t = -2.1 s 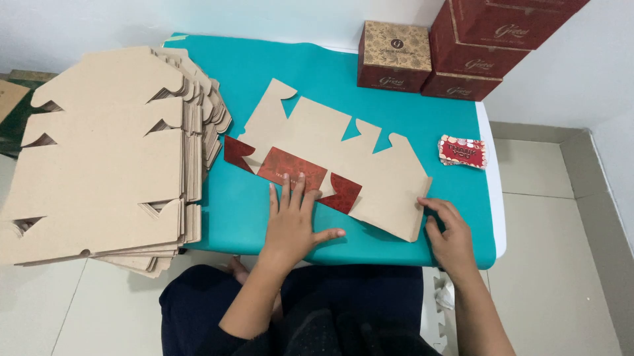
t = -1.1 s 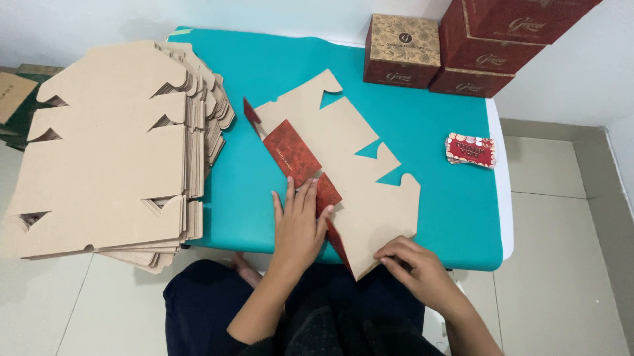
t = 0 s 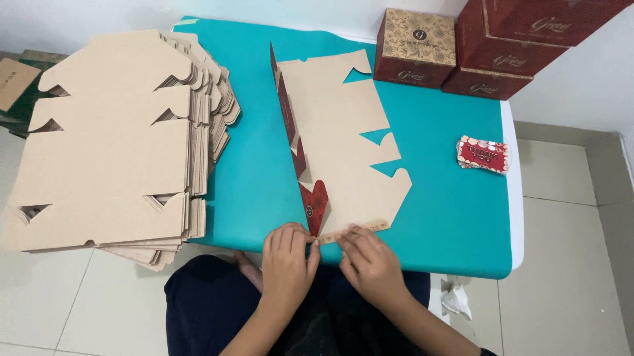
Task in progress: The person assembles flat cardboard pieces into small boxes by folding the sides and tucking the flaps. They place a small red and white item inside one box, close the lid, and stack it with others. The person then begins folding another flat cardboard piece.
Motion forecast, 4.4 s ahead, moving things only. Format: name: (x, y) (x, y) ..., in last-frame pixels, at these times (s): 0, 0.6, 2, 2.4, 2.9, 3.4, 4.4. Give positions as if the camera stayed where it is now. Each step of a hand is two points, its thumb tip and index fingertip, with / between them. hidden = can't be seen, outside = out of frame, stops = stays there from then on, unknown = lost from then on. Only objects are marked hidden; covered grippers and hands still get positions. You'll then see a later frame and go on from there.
red and brown foldable cardboard box: (337, 148) (339, 147) (335, 158) (359, 181) stops
left hand: (316, 240)/(310, 242) (318, 240)/(310, 242) (250, 201)/(234, 176) (260, 192)/(246, 171) (265, 192)/(255, 175) (267, 191)/(254, 176) (271, 192)/(253, 176)
right hand: (344, 250)/(337, 236) (325, 250)/(322, 239) (283, 210)/(274, 195) (275, 173)/(270, 151) (288, 199)/(279, 185) (294, 219)/(295, 190) (334, 237)/(331, 209)

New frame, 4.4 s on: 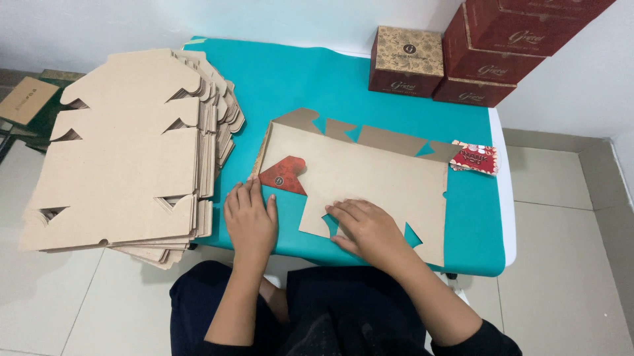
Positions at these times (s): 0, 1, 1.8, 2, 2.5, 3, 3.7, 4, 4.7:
red and brown foldable cardboard box: (355, 180) (354, 178) (350, 161) (345, 160) stops
left hand: (272, 195)/(256, 180) (274, 195)/(256, 180) (315, 204)/(311, 188) (325, 211)/(314, 187) (328, 209)/(316, 188) (344, 217)/(344, 189) (332, 219)/(341, 192) (332, 219)/(342, 187) (338, 217)/(346, 194)
right hand: (333, 236)/(329, 210) (293, 245)/(303, 211) (328, 184)/(327, 183) (332, 205)/(324, 190) (337, 208)/(330, 191) (342, 218)/(337, 200) (340, 228)/(338, 204) (384, 186)/(393, 154) (357, 207)/(351, 198)

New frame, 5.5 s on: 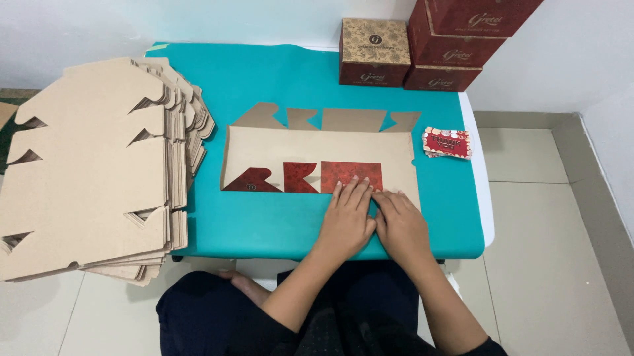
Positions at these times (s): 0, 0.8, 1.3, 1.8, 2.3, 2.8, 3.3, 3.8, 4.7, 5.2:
red and brown foldable cardboard box: (320, 160) (320, 157) (322, 157) (320, 156) (303, 151) (302, 143) (306, 145) (307, 141) (306, 145) (306, 147)
left hand: (368, 218)/(372, 188) (371, 219)/(384, 194) (381, 203)/(378, 170) (371, 153)/(359, 130) (345, 172)/(351, 163) (351, 159)/(354, 150) (374, 174)/(377, 169) (379, 203)/(373, 201) (381, 207)/(362, 203) (379, 207)/(368, 207)
right hand: (379, 210)/(371, 195) (407, 195)/(417, 195) (406, 192)/(419, 176) (420, 191)/(424, 183) (390, 187)/(390, 184) (370, 159)/(372, 149) (369, 160)/(376, 152) (371, 155)/(377, 149) (372, 160)/(375, 148) (372, 163)/(373, 154)

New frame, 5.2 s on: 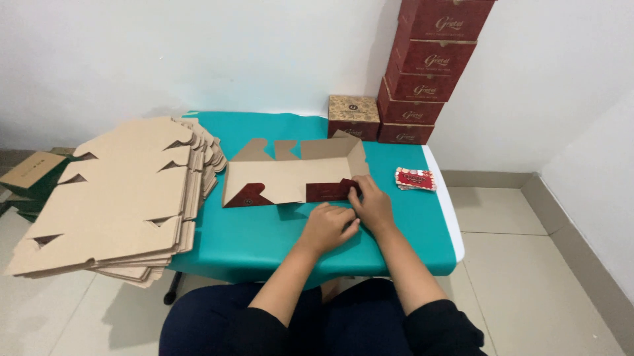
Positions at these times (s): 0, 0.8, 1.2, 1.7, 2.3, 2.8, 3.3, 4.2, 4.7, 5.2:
red and brown foldable cardboard box: (297, 176) (289, 159) (288, 159) (287, 158) (285, 156) (285, 158) (284, 157) (287, 160) (293, 154) (298, 153)
left hand: (357, 222)/(349, 223) (322, 175)/(314, 165) (320, 183)/(315, 170) (312, 183)/(313, 172) (312, 182)/(316, 165) (312, 184)/(319, 161) (315, 181)/(317, 166) (276, 198)/(279, 178) (299, 177)/(297, 166) (306, 166)/(307, 161)
right hand: (352, 189)/(352, 182) (344, 170)/(340, 167) (343, 176)/(338, 175) (341, 169)/(337, 167) (339, 167)/(337, 164) (342, 168)/(341, 165) (333, 164)/(331, 159) (329, 172)/(337, 174) (329, 171)/(326, 169) (330, 170)/(328, 170)

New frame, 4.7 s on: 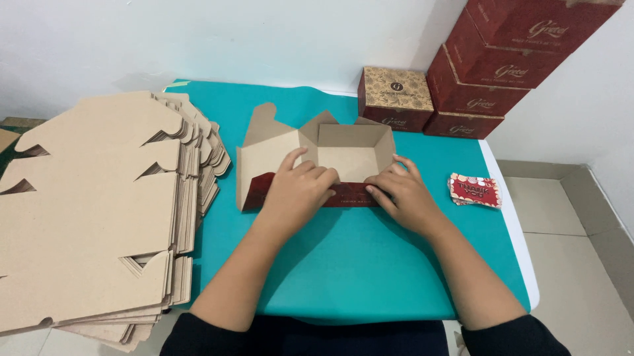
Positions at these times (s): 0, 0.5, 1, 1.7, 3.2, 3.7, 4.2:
red and brown foldable cardboard box: (322, 163) (329, 164) (327, 163) (325, 164) (355, 170) (370, 158) (369, 157)
left hand: (328, 194)/(329, 182) (342, 185)/(344, 179) (344, 187)/(345, 182) (349, 195)/(350, 190) (289, 147)/(298, 142) (335, 191)/(336, 176) (337, 190)/(337, 183)
right hand: (369, 188)/(364, 184) (370, 187)/(367, 185) (370, 189)/(366, 187) (368, 195)/(363, 195) (384, 191)/(387, 181) (380, 192)/(385, 184) (370, 184)/(370, 176)

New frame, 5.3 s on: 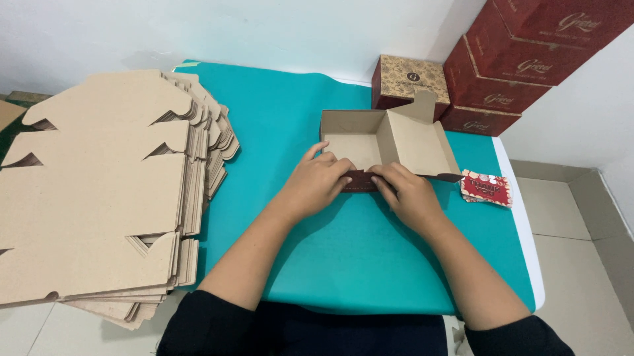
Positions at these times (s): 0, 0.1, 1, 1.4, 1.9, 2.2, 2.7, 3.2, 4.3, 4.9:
red and brown foldable cardboard box: (381, 148) (382, 148) (382, 148) (383, 148) (383, 150) (365, 172) (368, 186) (347, 172) stops
red and white thank-you card: (485, 188) (485, 188) (485, 188) (485, 188) (485, 188) (485, 188) (485, 188) (485, 186) (346, 187) (336, 203)
left hand: (348, 178)/(347, 174) (350, 178)/(349, 174) (349, 173)/(345, 170) (351, 176)/(348, 172) (361, 168)/(351, 167) (282, 116)/(298, 120) (337, 163)/(330, 124) (314, 147)/(310, 114) (321, 141)/(319, 140) (328, 140)/(326, 134)
right hand: (375, 180)/(369, 171) (374, 180)/(369, 172) (376, 181)/(368, 173) (375, 180)/(369, 173) (375, 180)/(374, 181) (382, 183)/(400, 204) (397, 173)/(405, 190) (485, 199)/(482, 185) (366, 199)/(359, 196) (348, 176)/(342, 178)

